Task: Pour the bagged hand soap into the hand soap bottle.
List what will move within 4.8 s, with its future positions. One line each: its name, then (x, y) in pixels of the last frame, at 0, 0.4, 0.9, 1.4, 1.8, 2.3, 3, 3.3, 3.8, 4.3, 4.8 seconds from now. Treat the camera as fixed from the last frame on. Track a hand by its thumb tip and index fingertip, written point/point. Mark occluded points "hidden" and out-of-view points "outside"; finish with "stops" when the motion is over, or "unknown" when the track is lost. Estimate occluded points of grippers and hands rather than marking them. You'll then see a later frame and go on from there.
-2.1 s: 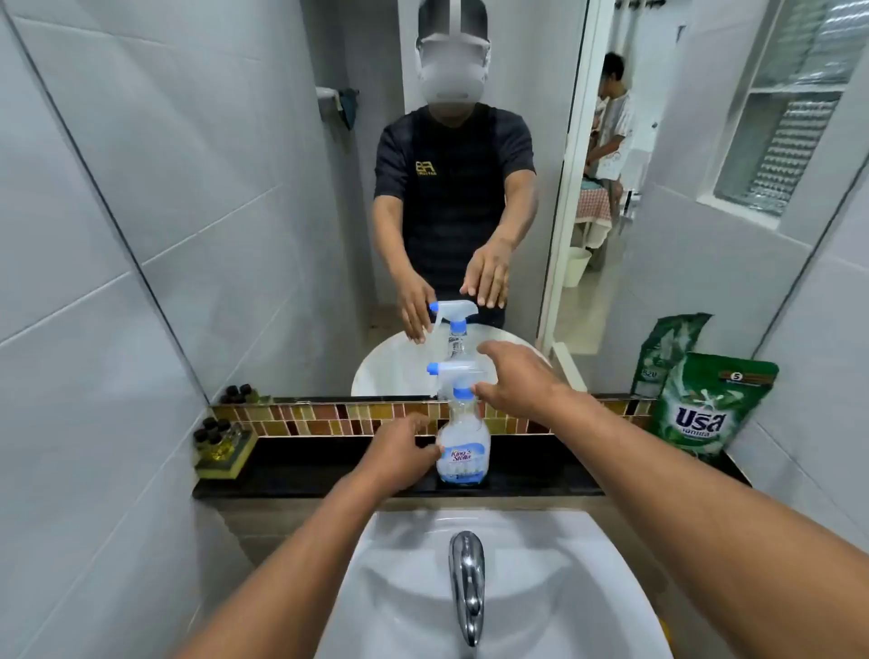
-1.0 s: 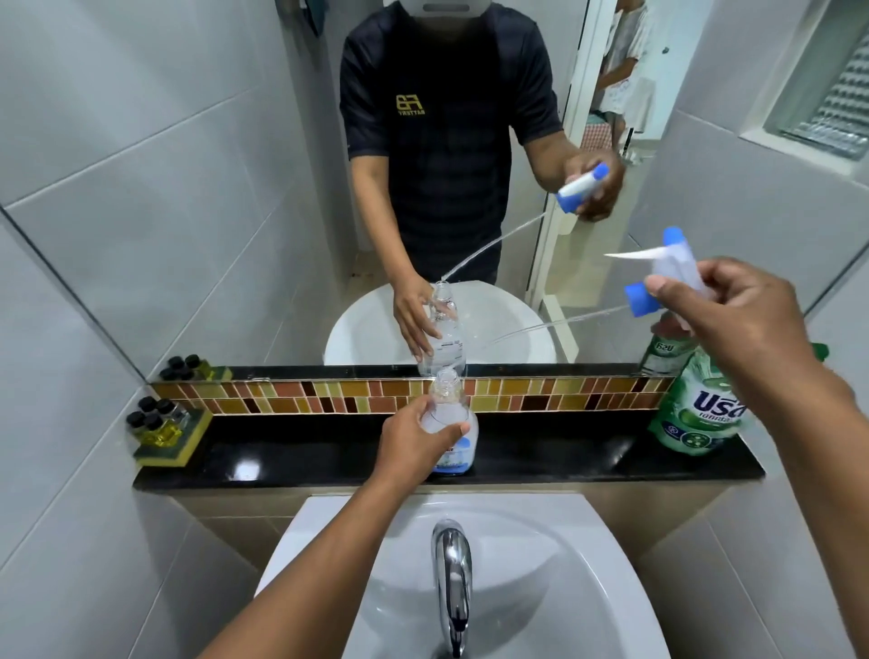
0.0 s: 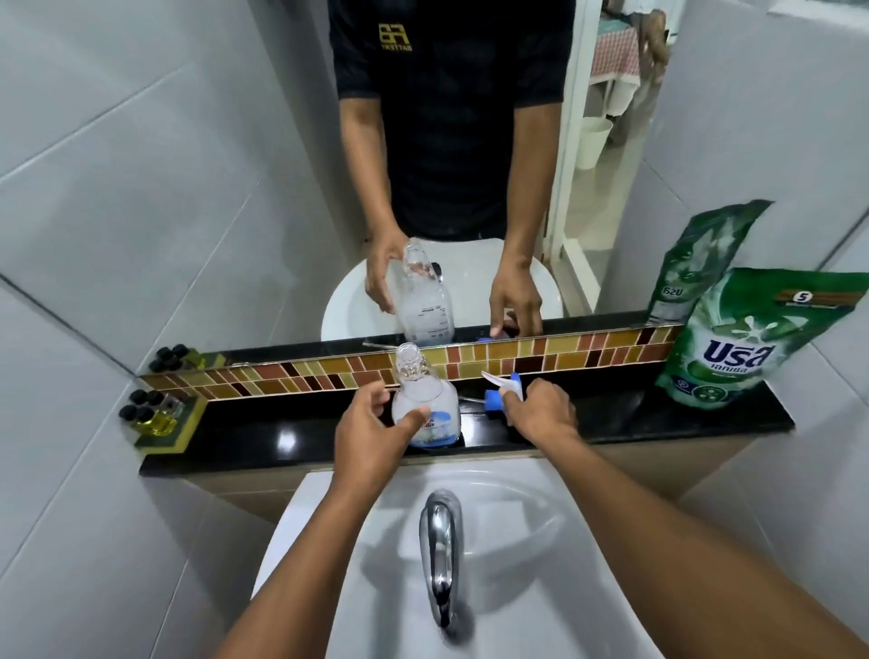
green soap refill pouch: (750, 340) (750, 340) (756, 338) (639, 327) (517, 320) (507, 292) (499, 271) (497, 265) (496, 262) (500, 255) (496, 253)
left hand: (419, 413)/(389, 398) (569, 390)/(571, 387) (741, 285)/(725, 296) (586, 281)/(550, 300) (398, 325)/(368, 337) (394, 342)/(361, 358) (398, 340)/(377, 357) (397, 338)/(376, 354) (397, 338)/(376, 356) (403, 337)/(395, 335) (401, 335)/(395, 330)
right hand: (509, 385)/(524, 398) (689, 367)/(686, 368) (782, 402)/(772, 398) (673, 405)/(661, 411) (622, 370)/(626, 371) (624, 291)/(636, 293) (618, 239)/(628, 247) (620, 225)/(629, 230) (627, 218)/(630, 217) (632, 208)/(634, 208) (629, 202)/(636, 204)

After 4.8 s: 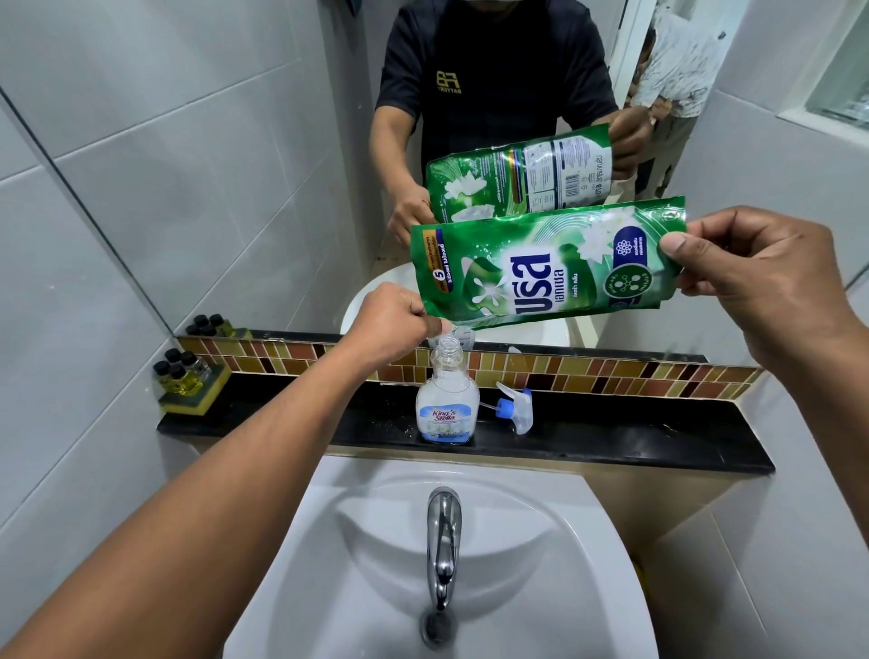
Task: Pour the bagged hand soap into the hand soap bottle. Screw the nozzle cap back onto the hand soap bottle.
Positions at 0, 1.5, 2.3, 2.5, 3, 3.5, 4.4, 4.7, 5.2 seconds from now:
clear plastic bottle with blue label: (447, 398) (447, 398) (447, 398) (447, 398) (447, 398) (447, 392) (448, 399) (448, 409) (432, 435)
white and blue spray nozzle cap: (517, 409) (517, 409) (517, 409) (517, 409) (520, 399) (660, 348) (442, 315) (455, 329) (425, 334)
green soap refill pouch: (546, 265) (619, 344) (791, 359) (763, 358) stops
left hand: (446, 327)/(438, 324) (520, 317)/(490, 320) (741, 319)/(735, 320) (646, 312)/(641, 306) (423, 363)/(421, 344) (445, 407)/(437, 370) (451, 424)/(446, 391) (447, 432)/(446, 397) (435, 460)/(433, 419)
right hand: (671, 232)/(675, 237) (669, 422)/(661, 422) (704, 431)/(702, 427) (593, 416)/(601, 411) (496, 401)/(534, 409) (614, 344)/(650, 346) (447, 342)/(449, 308) (461, 350)/(459, 328) (420, 373)/(427, 332)

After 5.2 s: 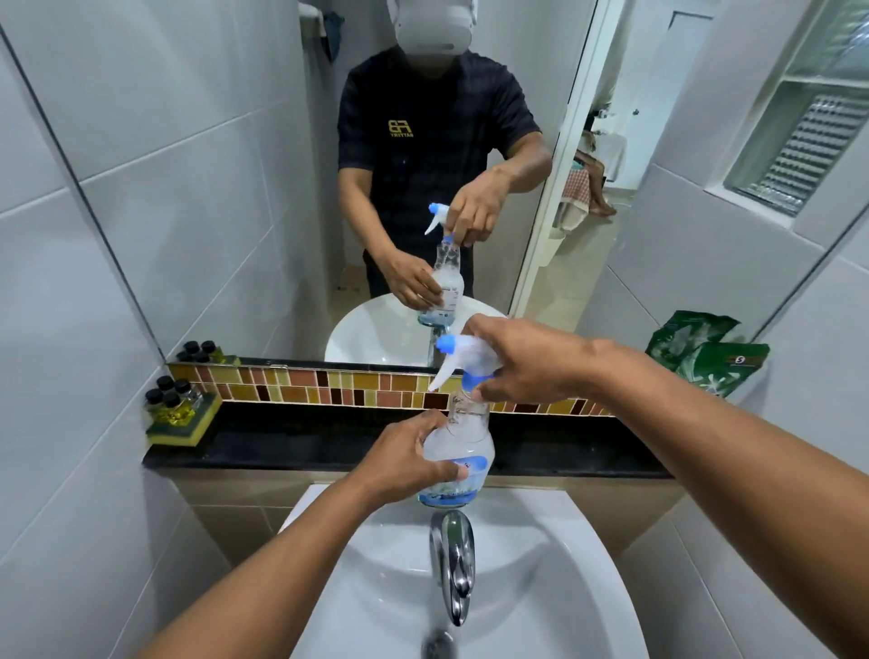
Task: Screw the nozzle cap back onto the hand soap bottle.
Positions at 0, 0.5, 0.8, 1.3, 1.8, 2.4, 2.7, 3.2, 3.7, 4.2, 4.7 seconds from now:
clear plastic bottle with blue label: (458, 452) (458, 471) (452, 471) (457, 478) (458, 477) (458, 482) (459, 481) (452, 479) (440, 485) (429, 482) (422, 477)
white and blue spray nozzle cap: (468, 359) (464, 367) (465, 365) (477, 363) (477, 368) (477, 379) (474, 369) (467, 365) (452, 376) (440, 378) (430, 376)
left hand: (464, 475)/(454, 439) (466, 490)/(455, 442) (459, 490)/(450, 443) (461, 498)/(452, 446) (462, 502)/(453, 449) (464, 502)/(456, 443) (463, 504)/(457, 448) (454, 501)/(449, 445) (442, 506)/(435, 456) (432, 501)/(426, 445) (425, 498)/(419, 447)
right hand: (467, 393)/(471, 357) (453, 411)/(472, 371) (449, 419)/(475, 375) (456, 426)/(483, 376) (464, 425)/(474, 373) (457, 419)/(479, 383) (454, 418)/(483, 379) (454, 417)/(456, 361) (446, 418)/(442, 373) (429, 419)/(409, 359) (421, 423)/(408, 363)

